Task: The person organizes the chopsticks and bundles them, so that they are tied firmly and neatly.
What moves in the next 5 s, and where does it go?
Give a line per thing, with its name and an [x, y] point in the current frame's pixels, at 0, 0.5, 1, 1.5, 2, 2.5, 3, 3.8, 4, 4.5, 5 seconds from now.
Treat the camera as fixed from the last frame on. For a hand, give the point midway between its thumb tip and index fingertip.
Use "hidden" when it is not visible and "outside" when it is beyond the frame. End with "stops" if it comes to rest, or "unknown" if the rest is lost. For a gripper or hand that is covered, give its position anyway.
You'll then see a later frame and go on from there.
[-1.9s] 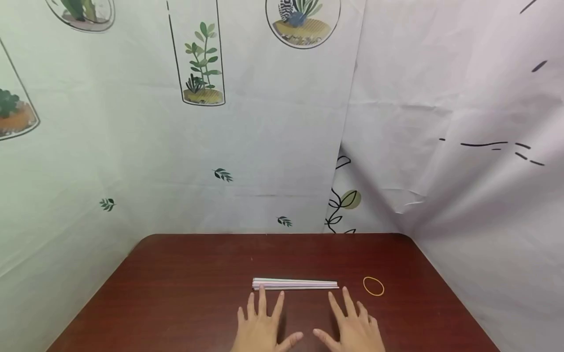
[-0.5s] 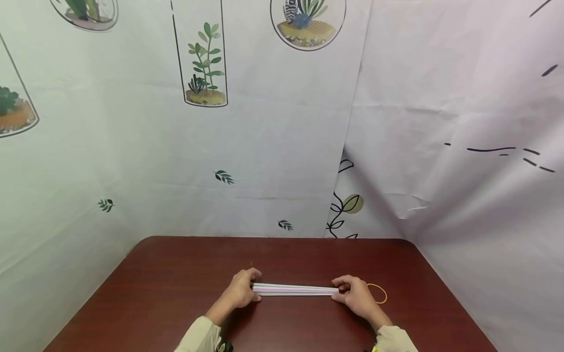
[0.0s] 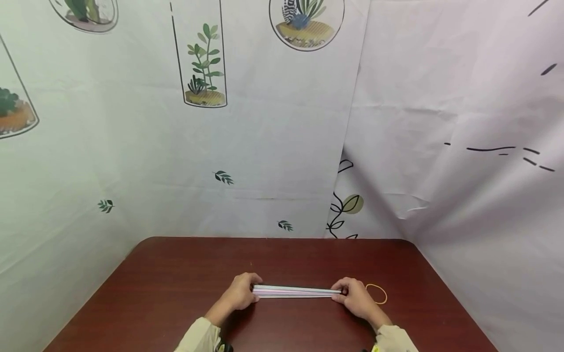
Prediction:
bunch of pastel chopsticks: [297, 291] [297, 293] [297, 294] [298, 292] [299, 290] [300, 288] [302, 283] [303, 280] [305, 278] [306, 276] [307, 273]
left hand: [255, 294] [254, 299] [255, 301] [253, 298] [258, 297] [262, 292] [268, 288] [273, 283] [274, 281] [276, 280] [277, 277]
right hand: [328, 298] [327, 299] [328, 301] [328, 301] [330, 298] [328, 296] [327, 289] [326, 286] [327, 284] [328, 279] [318, 275]

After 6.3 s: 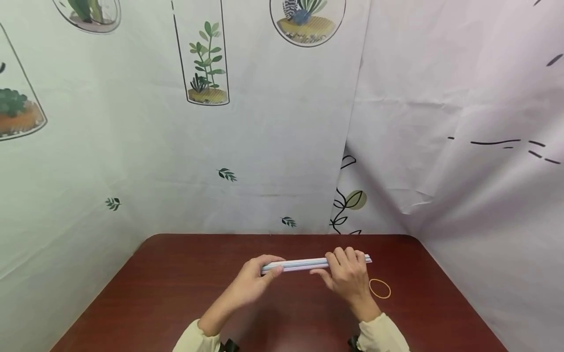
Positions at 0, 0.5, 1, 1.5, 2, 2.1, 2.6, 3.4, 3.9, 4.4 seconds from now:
bunch of pastel chopsticks: [315, 264] [311, 243] [308, 244] [307, 244] [307, 242] [307, 242] [301, 240] [300, 240] [292, 235] [292, 235]
left hand: [280, 268] [282, 245] [274, 240] [270, 244] [286, 244] [285, 243] [280, 239] [279, 241] [270, 237] [270, 237]
right hand: [318, 267] [315, 248] [310, 248] [314, 248] [314, 245] [313, 244] [308, 239] [307, 240] [367, 237] [382, 290]

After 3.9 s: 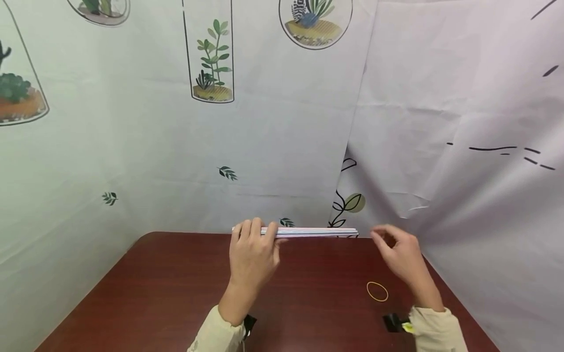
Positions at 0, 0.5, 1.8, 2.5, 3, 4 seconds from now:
yellow rubber band: [377, 291] [377, 292] [357, 234] [335, 238] [333, 240] [346, 229]
right hand: [368, 237] [380, 291] [345, 234] [328, 241] [325, 242] [341, 225]

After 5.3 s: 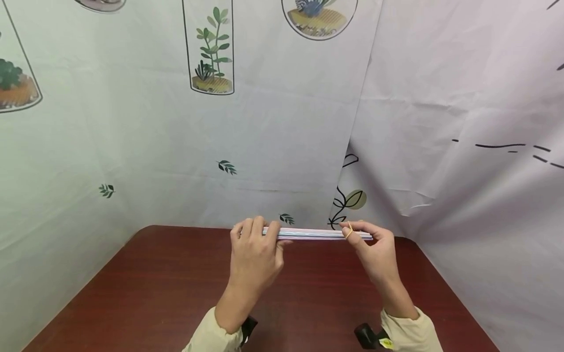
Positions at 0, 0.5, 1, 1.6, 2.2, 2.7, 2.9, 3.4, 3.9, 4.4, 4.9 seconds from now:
yellow rubber band: [349, 231] [345, 231] [354, 233] [358, 234] [349, 236] [351, 236] [355, 232] [360, 228] [362, 229] [367, 229] [358, 230]
left hand: [279, 236] [278, 236] [278, 234] [278, 233] [272, 230] [260, 230] [259, 230] [259, 232] [270, 230] [270, 230] [275, 231]
right hand: [340, 230] [337, 233] [344, 235] [352, 238] [342, 240] [346, 238] [353, 229] [360, 222] [360, 221] [371, 216] [356, 230]

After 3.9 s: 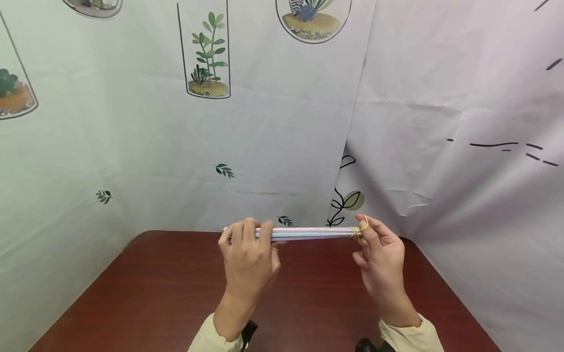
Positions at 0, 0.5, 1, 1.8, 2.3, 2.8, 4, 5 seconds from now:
bunch of pastel chopsticks: [298, 233] [297, 232] [301, 234] [296, 232] [301, 234] [306, 238] [311, 241] [315, 241]
yellow rubber band: [360, 230] [364, 230] [355, 230] [350, 228] [340, 231] [338, 233] hidden hidden
left hand: [268, 233] [268, 232] [272, 233] [272, 233] [276, 234] [280, 237] [290, 242] [289, 239]
right hand: [357, 221] [367, 216] [353, 230] [351, 229] [334, 231] [330, 234] [324, 234] [329, 234]

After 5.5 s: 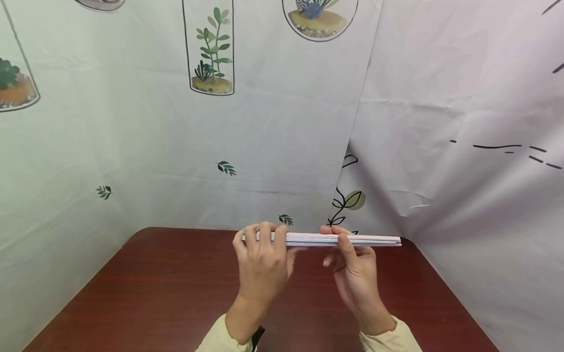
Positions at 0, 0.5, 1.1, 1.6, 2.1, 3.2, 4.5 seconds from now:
bunch of pastel chopsticks: [321, 240] [320, 240] [324, 240] [322, 240] [330, 248] [333, 251] [325, 244]
yellow rubber band: hidden hidden hidden hidden [342, 247] hidden [318, 244]
right hand: [334, 233] [333, 233] [332, 233] [338, 230] [321, 236] unknown

